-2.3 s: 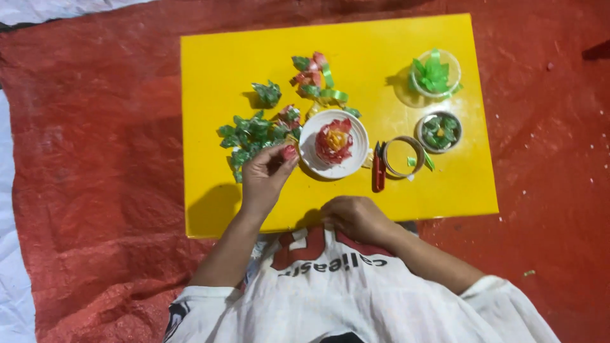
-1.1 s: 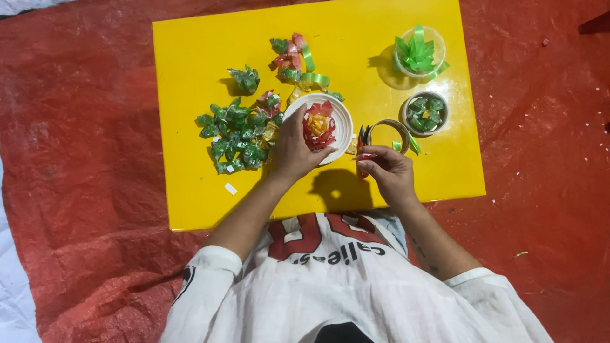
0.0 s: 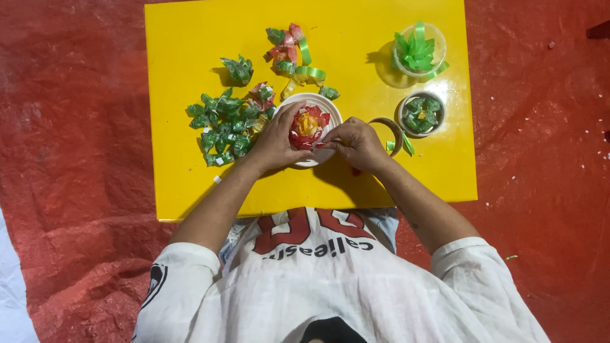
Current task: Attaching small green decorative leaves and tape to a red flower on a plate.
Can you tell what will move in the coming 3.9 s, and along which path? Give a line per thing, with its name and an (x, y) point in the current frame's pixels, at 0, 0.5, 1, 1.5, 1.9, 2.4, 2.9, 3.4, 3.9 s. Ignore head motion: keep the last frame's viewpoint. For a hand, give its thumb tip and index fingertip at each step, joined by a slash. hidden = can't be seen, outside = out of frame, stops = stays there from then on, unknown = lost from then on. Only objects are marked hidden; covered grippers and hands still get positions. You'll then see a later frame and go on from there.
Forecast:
left hand: (310, 156)/(304, 104) (312, 157)/(306, 108) (312, 155)/(306, 109) (315, 158)/(302, 102) (310, 157)/(302, 100) (315, 156)/(307, 106) (301, 127)/(277, 83) (253, 81)/(253, 55) (264, 99)/(267, 82)
right hand: (326, 145)/(325, 143) (323, 145)/(322, 143) (326, 145)/(326, 142) (329, 147)/(328, 140) (328, 150)/(328, 143) (333, 134)/(328, 126) (349, 136)/(348, 126) (367, 137)/(359, 124) (354, 162)/(350, 147)

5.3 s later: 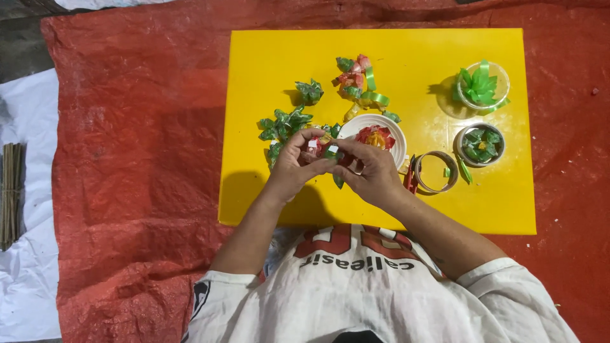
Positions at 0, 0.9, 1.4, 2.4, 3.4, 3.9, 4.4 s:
red and green taped ribbon cluster: (321, 150) (309, 147) (288, 157) hidden hidden hidden (302, 182)
red ribbon petal: hidden (346, 166) (327, 178) (342, 169) (336, 166) (329, 181) (250, 142)
small green ribbon leaf: hidden (356, 163) (344, 178) (356, 175) (342, 179) (347, 183) (350, 189)
left hand: (329, 160)/(324, 136) (322, 157)/(308, 134) (299, 156)/(284, 143) (309, 166)/(310, 161) (337, 180)/(334, 165) (342, 190)/(337, 173) (230, 140)/(232, 142)
right hand: (332, 171)/(335, 143) (343, 175)/(347, 158) (332, 187)/(334, 177) (346, 188)/(350, 167) (348, 187)/(343, 175) (355, 180)/(349, 177) (358, 190)/(353, 184)

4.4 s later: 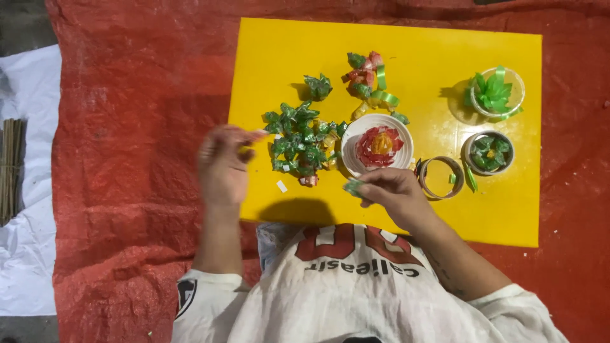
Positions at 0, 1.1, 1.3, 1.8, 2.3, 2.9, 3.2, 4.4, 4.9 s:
red ribbon petal: (254, 136) (343, 184) (337, 188) (323, 197) (315, 177) (305, 148) (329, 162) (317, 167) (315, 172)
left hand: (233, 133)/(235, 135) (347, 198)/(347, 183) (346, 204)/(347, 201) (320, 192)/(322, 189) (217, 126)/(209, 137) (301, 154)/(306, 132) (322, 168)/(322, 141) (312, 166)/(325, 154) (313, 172)/(311, 163)
right hand: (362, 190)/(357, 182) (366, 195)/(364, 180) (369, 212)/(365, 199) (365, 210)/(365, 203) (357, 210)/(358, 183) (329, 187)/(325, 181) (336, 169)/(335, 160) (407, 167)/(398, 168) (534, 193)/(532, 188)

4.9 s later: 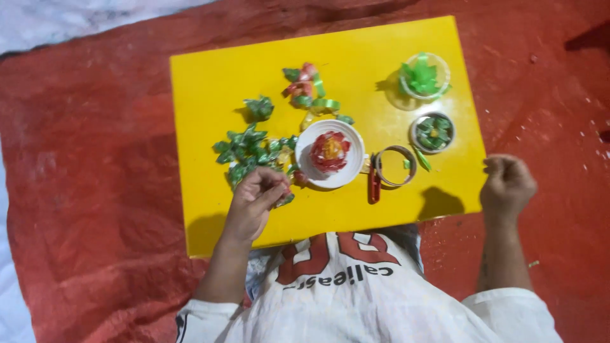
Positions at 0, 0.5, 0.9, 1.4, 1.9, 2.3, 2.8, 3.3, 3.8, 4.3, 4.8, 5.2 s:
red ribbon petal: (283, 189) (265, 183) (252, 172) (264, 172) (285, 171) (294, 177) (303, 187) (240, 180) (239, 176) (237, 178) (237, 187) (240, 179)
left hand: (281, 189)/(277, 181) (260, 180)/(262, 171) (243, 174)/(249, 154) (251, 172)/(269, 169) (275, 169)/(290, 169) (286, 178)/(301, 174) (307, 190)/(314, 186) (239, 183)/(246, 178) (233, 180)/(240, 171) (233, 181)/(241, 172) (255, 187)/(248, 183) (258, 178)/(244, 178)
right hand: (496, 164)/(492, 160) (514, 148)/(518, 141) (504, 155)/(500, 157) (529, 150)/(531, 153) (398, 155)/(396, 152) (300, 182)/(296, 175) (321, 172)/(314, 178) (452, 119)/(429, 128) (490, 127)/(486, 129) (480, 133)/(473, 136) (510, 131)/(500, 145) (503, 140)/(527, 130)

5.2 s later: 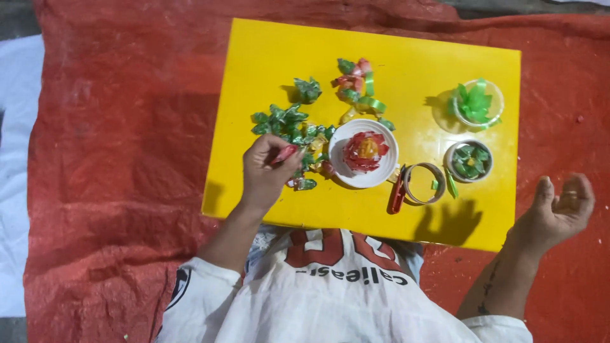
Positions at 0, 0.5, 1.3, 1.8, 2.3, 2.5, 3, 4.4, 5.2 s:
red ribbon petal: (284, 154) (333, 169) (356, 167) (359, 161) (421, 154) (398, 163) (371, 158) (364, 156) (364, 160)
left hand: (300, 158)/(288, 155) (339, 174)/(338, 164) (350, 175)/(351, 163) (350, 174)/(349, 153) (356, 175)/(357, 141) (362, 177)/(355, 129) (355, 171)/(352, 122) (351, 171)/(357, 126) (352, 175)/(355, 122)
right hand: (544, 182)/(573, 177) (341, 170)/(342, 160) (369, 164)/(365, 166) (359, 170)/(366, 156) (420, 157)/(426, 147) (392, 166)/(401, 155) (378, 162)/(375, 159) (367, 162)/(370, 161) (369, 164)/(372, 161)

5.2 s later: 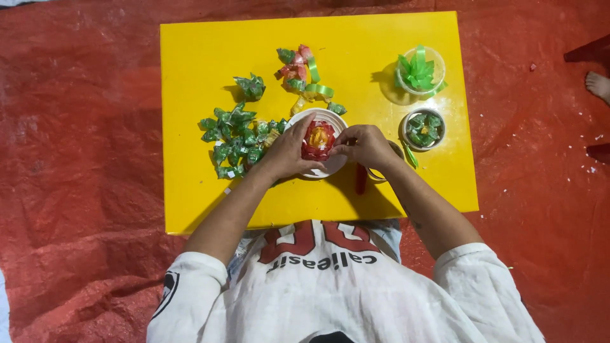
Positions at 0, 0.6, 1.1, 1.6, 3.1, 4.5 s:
red ribbon petal: (289, 71) (289, 71) (289, 71) (289, 71) (289, 71) (308, 142)
left hand: (322, 167)/(314, 114) (322, 171)/(307, 112) (237, 125)/(240, 112) (303, 105)/(307, 97) (278, 79)/(286, 70) (305, 157)/(302, 142)
right hand: (336, 153)/(338, 149) (356, 151)/(358, 144) (370, 156)/(372, 151) (366, 167)/(369, 162) (359, 170)/(358, 165) (312, 161)/(310, 145)

